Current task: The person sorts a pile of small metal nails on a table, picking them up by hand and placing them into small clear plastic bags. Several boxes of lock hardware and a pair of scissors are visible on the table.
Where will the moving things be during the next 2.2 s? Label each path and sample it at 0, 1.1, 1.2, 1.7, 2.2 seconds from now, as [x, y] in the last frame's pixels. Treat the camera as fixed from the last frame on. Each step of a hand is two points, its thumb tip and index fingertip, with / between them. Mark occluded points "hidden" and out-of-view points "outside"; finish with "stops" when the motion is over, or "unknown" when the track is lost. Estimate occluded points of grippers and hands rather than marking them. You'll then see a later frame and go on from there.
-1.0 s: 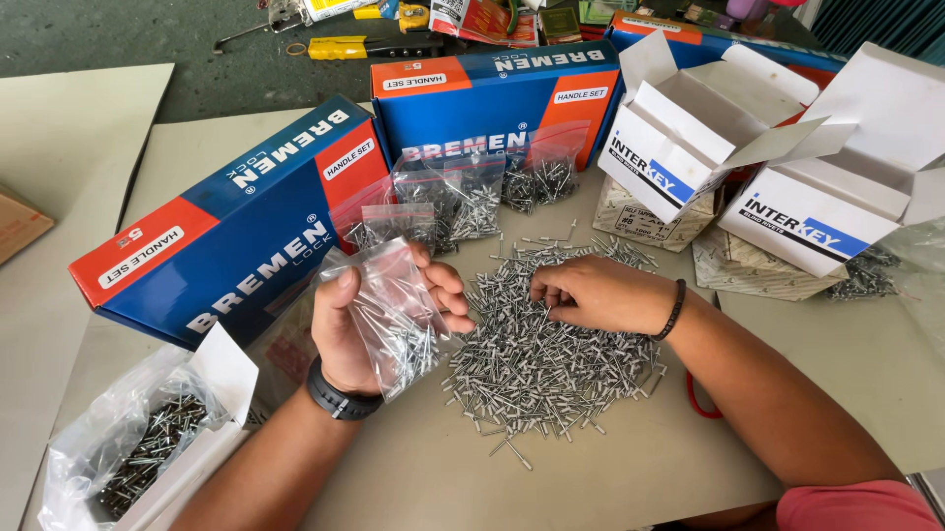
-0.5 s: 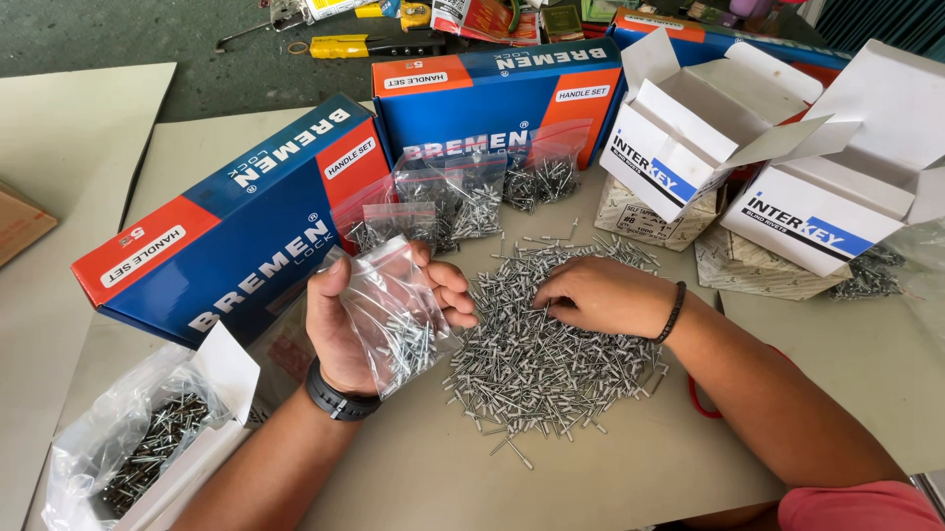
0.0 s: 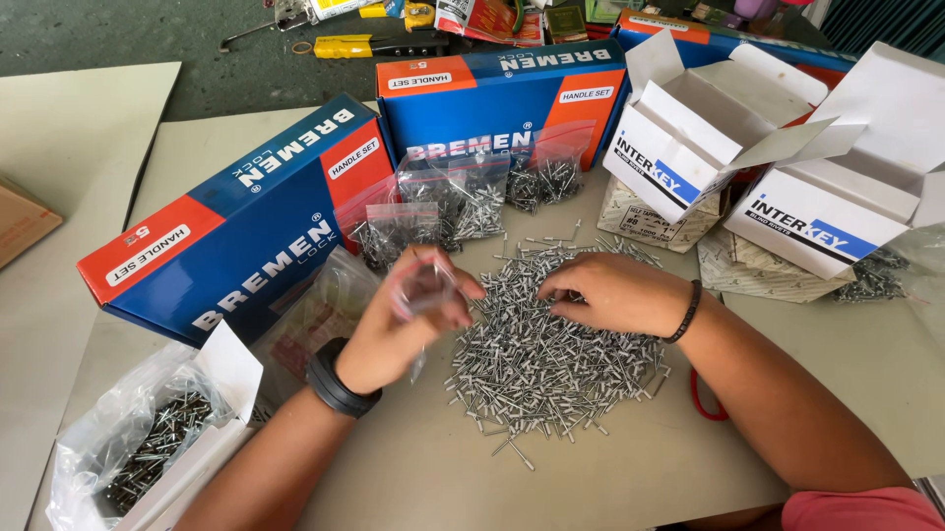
small clear zip bag of nails: [424, 305] [416, 316] [427, 302] [470, 312] [474, 316]
small metal nail: hidden hidden [546, 298] [536, 253] hidden
left hand: [441, 328]/[453, 271] [393, 277]/[445, 261] [459, 303]/[453, 266] [501, 338]/[481, 296] [504, 339]/[484, 297]
right hand: [552, 304]/[541, 300] [550, 301]/[542, 296] [545, 300]/[536, 295] [555, 248]/[553, 236] [518, 283]/[504, 265]

